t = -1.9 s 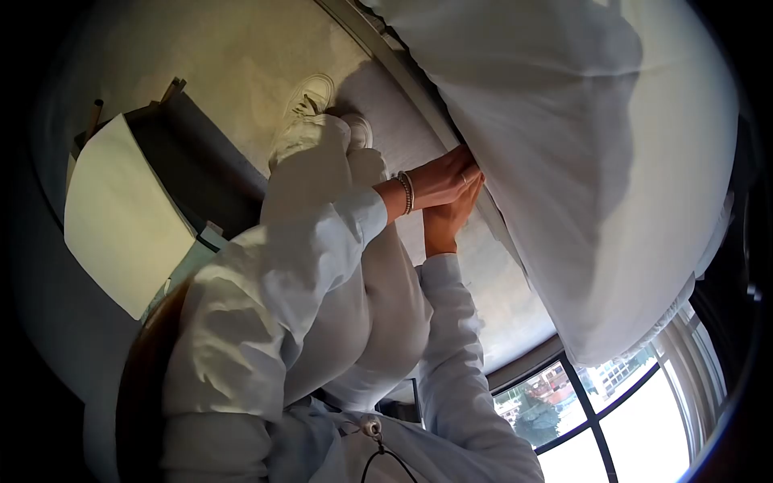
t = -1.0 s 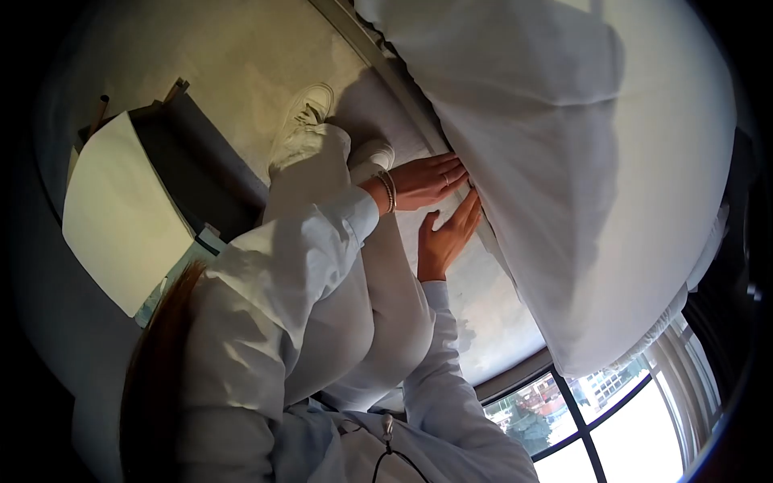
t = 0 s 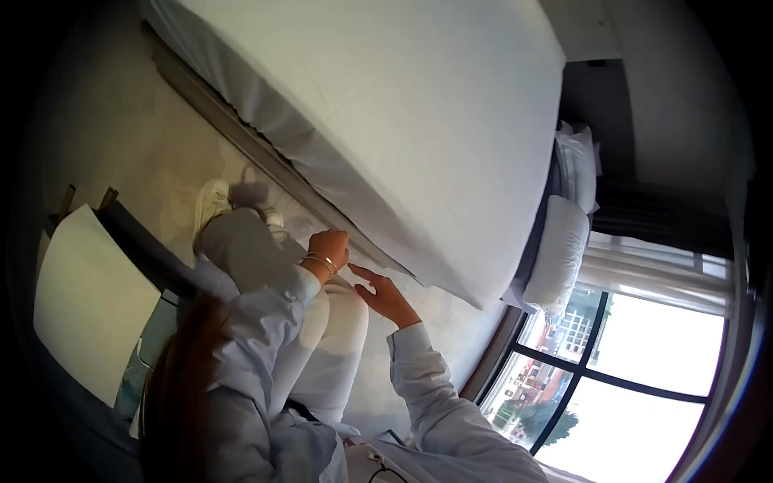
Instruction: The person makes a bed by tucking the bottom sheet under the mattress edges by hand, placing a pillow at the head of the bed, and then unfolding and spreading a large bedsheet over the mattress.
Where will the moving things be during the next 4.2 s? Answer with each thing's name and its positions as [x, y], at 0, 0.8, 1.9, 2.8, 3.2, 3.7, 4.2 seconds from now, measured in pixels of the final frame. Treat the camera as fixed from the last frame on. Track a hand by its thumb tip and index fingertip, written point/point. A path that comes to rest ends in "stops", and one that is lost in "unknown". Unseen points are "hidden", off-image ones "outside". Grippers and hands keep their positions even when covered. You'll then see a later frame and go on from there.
left hand: [340, 246]/[340, 242] [339, 319]/[360, 292] [573, 345]/[552, 361] [607, 287]/[601, 293] [598, 237]/[596, 242] [614, 184]/[611, 188] [601, 139]/[598, 142]
right hand: [358, 287]/[354, 265] [372, 392]/[370, 373] [623, 368]/[616, 355] [618, 339]/[617, 333] [624, 289]/[620, 284] [626, 221]/[623, 218] [620, 178]/[617, 175]

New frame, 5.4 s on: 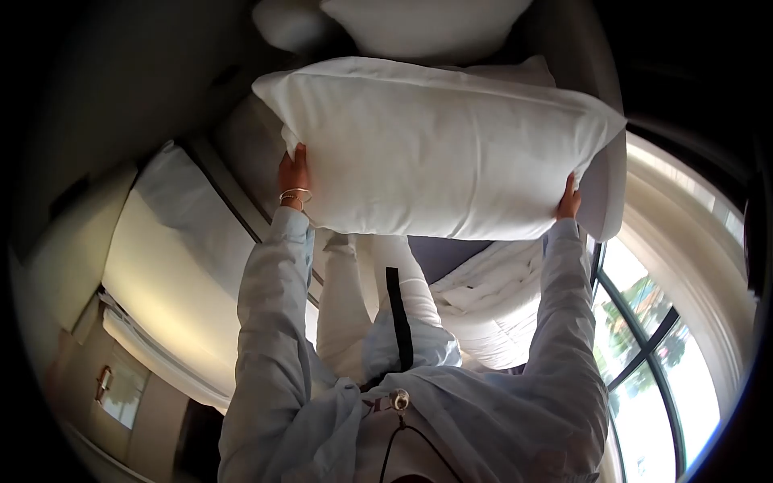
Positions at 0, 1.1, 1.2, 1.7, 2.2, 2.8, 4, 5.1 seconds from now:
white pillow with flanged edges: [435, 152] [137, 312] [125, 315] [135, 286] [137, 296] [134, 304] stops
left hand: [302, 143]/[301, 149] [100, 355]/[103, 353] [98, 364]/[96, 364] [170, 307]/[181, 300] [169, 313]/[176, 306] [197, 360]/[196, 351] [409, 446]/[411, 446] [469, 457]/[471, 457]
right hand: [569, 173]/[565, 180] [139, 298]/[150, 292] [129, 293]/[139, 283] [138, 280]/[153, 268] [139, 281]/[148, 282] [154, 344]/[158, 344] [335, 423]/[331, 421] [403, 455]/[402, 454]

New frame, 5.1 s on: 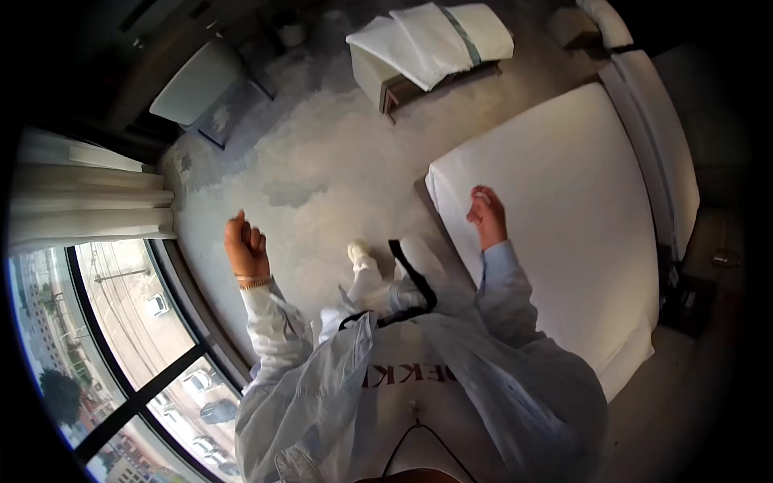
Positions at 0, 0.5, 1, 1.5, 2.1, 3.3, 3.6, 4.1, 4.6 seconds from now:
large white bedsheet: [481, 31] [481, 31] [481, 31] [481, 31] [483, 21] [505, 9] [555, 11] [625, 41] [640, 58]
left hand: [238, 214]/[237, 231] [291, 66]/[274, 77] outside outside [471, 23]/[470, 27] [491, 6]/[489, 12] [542, 4]/[533, 6] [617, 33]/[609, 29] [635, 52]/[628, 47]
right hand: [475, 196]/[474, 192] [478, 85]/[478, 85] [550, 58]/[547, 58] [567, 16]/[564, 14] [517, 27]/[516, 26] [534, 1]/[534, 4] [584, 12]/[585, 17] [644, 51]/[646, 54] [648, 63]/[649, 65]

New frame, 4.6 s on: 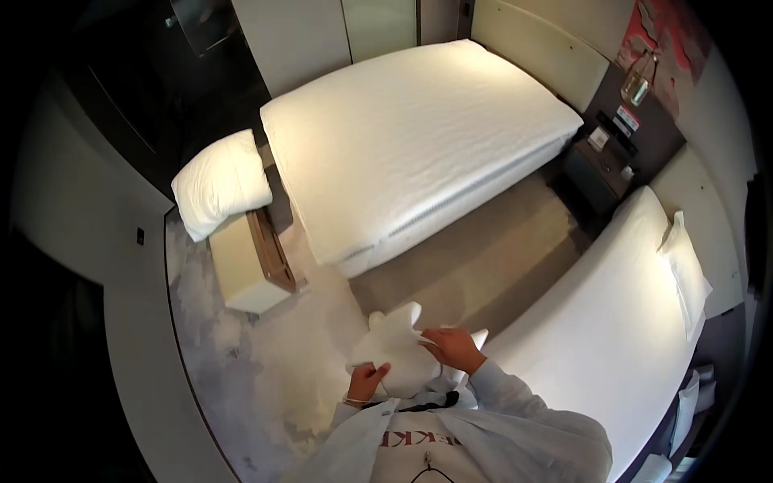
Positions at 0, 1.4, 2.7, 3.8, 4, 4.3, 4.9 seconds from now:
large white bedsheet: [402, 350] [325, 168] [352, 163] [402, 183] [402, 186] [402, 186] [410, 188]
left hand: [387, 365]/[376, 381] [321, 217]/[310, 225] [395, 138]/[391, 140] [467, 122]/[466, 124] [427, 161]/[424, 162] [387, 218]/[383, 226] [379, 215]/[381, 223]
right hand: [425, 345]/[427, 336] [353, 186]/[351, 189] [371, 138]/[377, 144] [486, 162]/[483, 165] [479, 166]/[473, 169] [417, 167]/[412, 171] [413, 173]/[407, 176]

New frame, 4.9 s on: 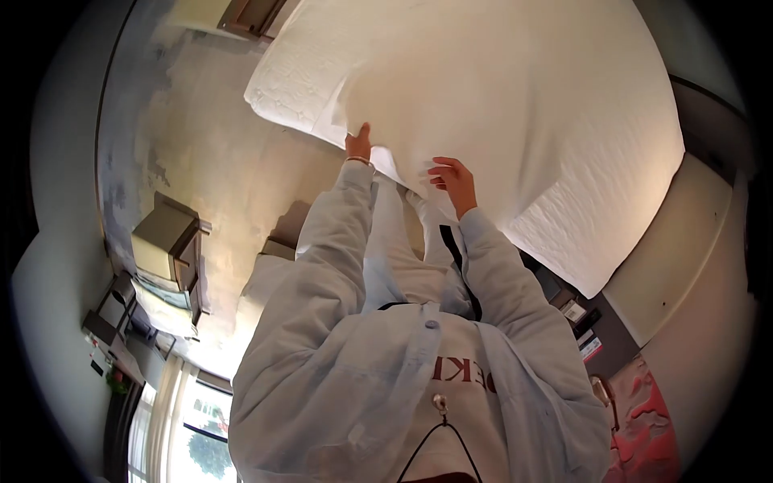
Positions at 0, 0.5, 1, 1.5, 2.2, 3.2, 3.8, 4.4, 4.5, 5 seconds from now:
large white bedsheet: [447, 127] [488, 109] [540, 138] [544, 162] [557, 179] [501, 180] [456, 209] [342, 177] [323, 155] [253, 58]
left hand: [366, 123]/[361, 125] [481, 177]/[477, 153] [562, 234]/[562, 209] [568, 254]/[568, 237] [564, 246]/[557, 234] [333, 237]/[326, 206] [284, 362]/[270, 323] [165, 362]/[155, 314] [156, 357]/[149, 312] [102, 163]/[112, 145]
right hand: [442, 173]/[433, 163] [465, 169]/[499, 148] [544, 225]/[534, 230] [550, 257]/[549, 246] [568, 269]/[562, 263] [551, 249]/[546, 251] [448, 203]/[419, 230] [349, 154]/[349, 172] [322, 149]/[326, 155] unknown

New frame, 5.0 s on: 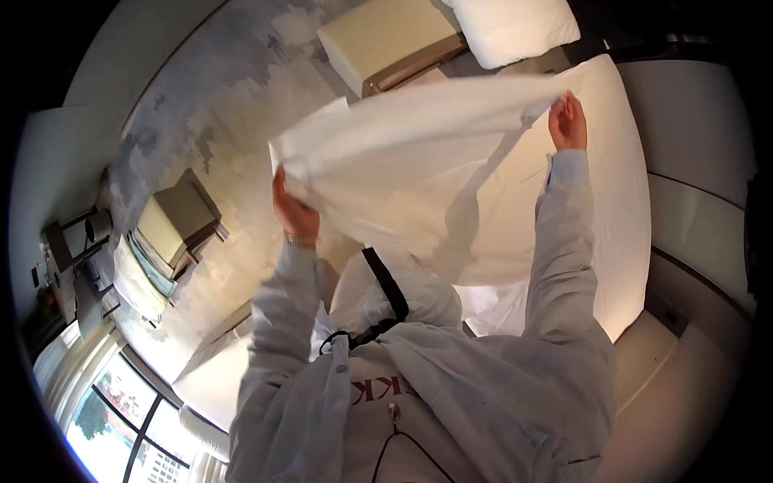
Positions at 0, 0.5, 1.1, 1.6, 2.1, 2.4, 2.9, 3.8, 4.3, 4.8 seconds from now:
large white bedsheet: [435, 181] [444, 198] [448, 181] [443, 188] [449, 198] [475, 228] [475, 228] [475, 228] [534, 347] [542, 356]
left hand: [275, 172]/[286, 156] [349, 186]/[354, 192] [375, 182]/[383, 197] [366, 188]/[378, 192] [348, 193]/[344, 188] [316, 141]/[324, 130] [419, 188]/[423, 181] [502, 399]/[506, 397] [528, 376]/[517, 373] [535, 373]/[530, 370]
right hand: [571, 97]/[562, 91] [507, 155]/[513, 145] [513, 117]/[517, 117] [500, 133]/[513, 123] [507, 153]/[509, 136] [483, 204]/[483, 189] [472, 370]/[479, 362] [464, 442]/[468, 438] [515, 437]/[517, 434] [542, 393]/[545, 389]

